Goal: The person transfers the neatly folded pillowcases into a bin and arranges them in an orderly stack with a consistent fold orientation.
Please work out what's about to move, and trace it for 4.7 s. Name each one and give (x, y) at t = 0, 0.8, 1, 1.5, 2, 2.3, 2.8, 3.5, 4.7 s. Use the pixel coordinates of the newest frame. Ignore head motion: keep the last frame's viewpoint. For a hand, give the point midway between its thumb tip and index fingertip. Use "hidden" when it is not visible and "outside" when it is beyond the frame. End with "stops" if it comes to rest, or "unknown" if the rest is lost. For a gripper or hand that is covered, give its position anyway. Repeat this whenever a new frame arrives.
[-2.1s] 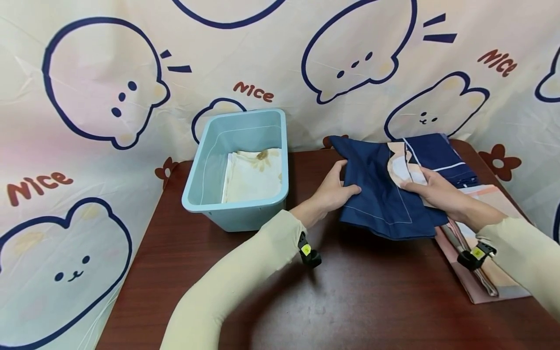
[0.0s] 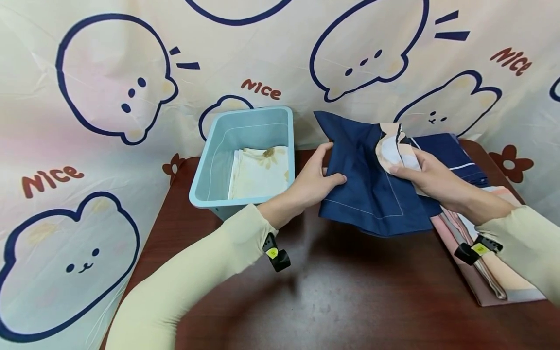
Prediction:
navy pillowcase with cartoon print: (374, 176) (350, 167) (344, 166) (328, 161) (315, 162) (306, 160) (287, 157) (266, 154) (247, 154)
left hand: (335, 159) (310, 153) (303, 152) (286, 149) (272, 150) (263, 149) (246, 147) (229, 142) (215, 141)
right hand: (386, 157) (370, 148) (365, 147) (349, 147) (336, 148) (327, 148) (307, 144) (287, 141) (268, 143)

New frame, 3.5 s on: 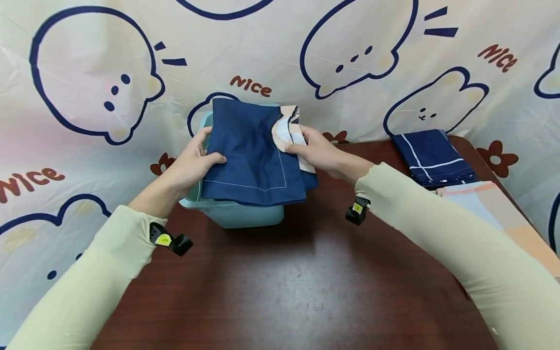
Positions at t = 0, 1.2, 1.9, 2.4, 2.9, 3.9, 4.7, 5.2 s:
navy pillowcase with cartoon print: (256, 153) (239, 151) (236, 154) (235, 154) (236, 155) (245, 169) stops
left hand: (219, 141) (203, 139) (205, 140) (206, 139) (206, 141) (213, 147) (215, 145) (218, 147)
right hand: (278, 139) (258, 141) (247, 143) stops

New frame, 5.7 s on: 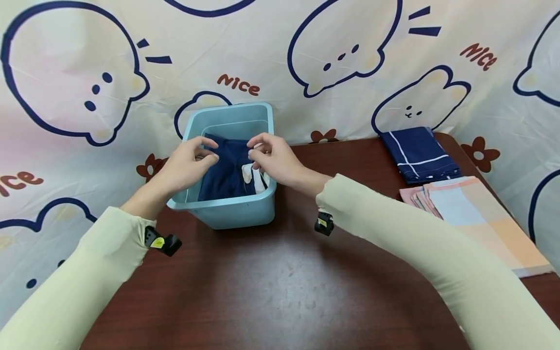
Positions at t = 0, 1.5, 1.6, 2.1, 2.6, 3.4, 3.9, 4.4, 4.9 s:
left hand: (213, 150) (248, 173) (250, 174) (263, 181) (271, 183) (298, 204) (309, 214) (319, 218) (330, 223)
right hand: (243, 149) (272, 173) (274, 175) (290, 183) (306, 187) (332, 198) (342, 208) (357, 212) (373, 213)

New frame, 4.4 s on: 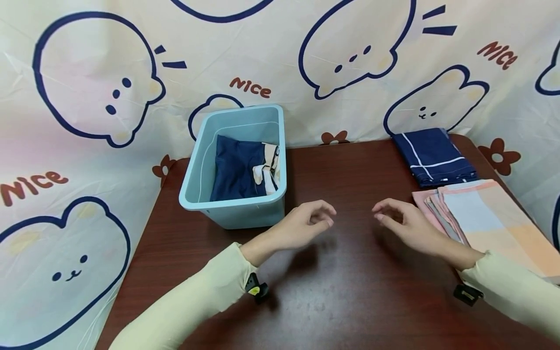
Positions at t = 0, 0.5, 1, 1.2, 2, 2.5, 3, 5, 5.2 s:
pastel plaid pillowcase: (491, 231) (491, 231) (491, 231) (491, 231) (491, 228) (489, 234) (455, 245) (432, 247) (432, 246)
left hand: (329, 220) (340, 225) (348, 220) (350, 221) (351, 224) (350, 224) (351, 230) (381, 246) (384, 243)
right hand: (368, 214) (384, 215) (394, 214) (402, 213) (437, 224) (447, 223) (411, 230) (445, 221) (441, 222)

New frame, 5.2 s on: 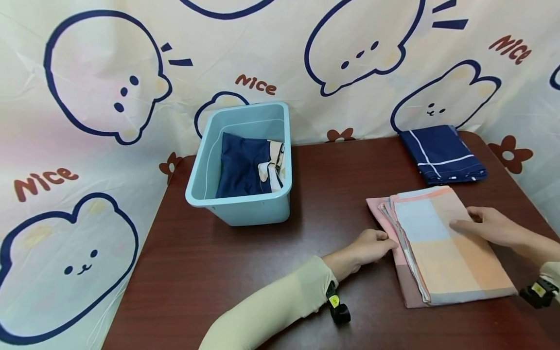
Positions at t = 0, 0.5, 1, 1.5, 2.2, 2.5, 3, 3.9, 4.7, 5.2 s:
pastel plaid pillowcase: (439, 245) (440, 244) (441, 246) (441, 248) (437, 245) (435, 244) (428, 242) (413, 234) (400, 228) (391, 224)
left hand: (390, 241) (392, 242) (395, 242) (396, 244) (396, 245) (395, 242) (388, 239) (372, 228) (356, 216) (349, 210)
right hand: (449, 221) (450, 222) (445, 224) (447, 229) (446, 227) (444, 225) (437, 222) (425, 215) (414, 207) (406, 201)

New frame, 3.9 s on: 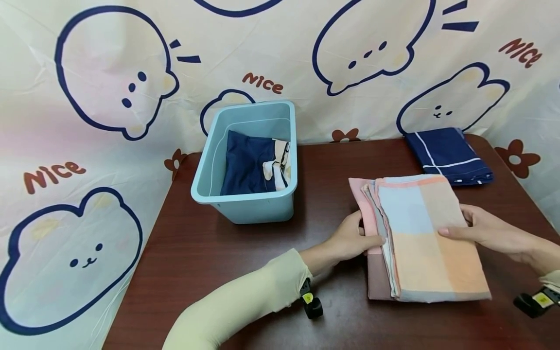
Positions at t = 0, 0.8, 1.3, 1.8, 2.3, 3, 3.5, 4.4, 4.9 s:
pastel plaid pillowcase: (418, 236) (405, 229) (397, 225) (389, 221) (375, 213) (362, 200) (347, 192) (327, 178) (312, 172)
left hand: (376, 229) (360, 217) (354, 211) (346, 208) (332, 197) (317, 185) (304, 175) (285, 162) (271, 156)
right hand: (430, 217) (420, 209) (412, 203) (406, 201) (395, 195) (383, 187) (372, 178) (351, 165) (336, 159)

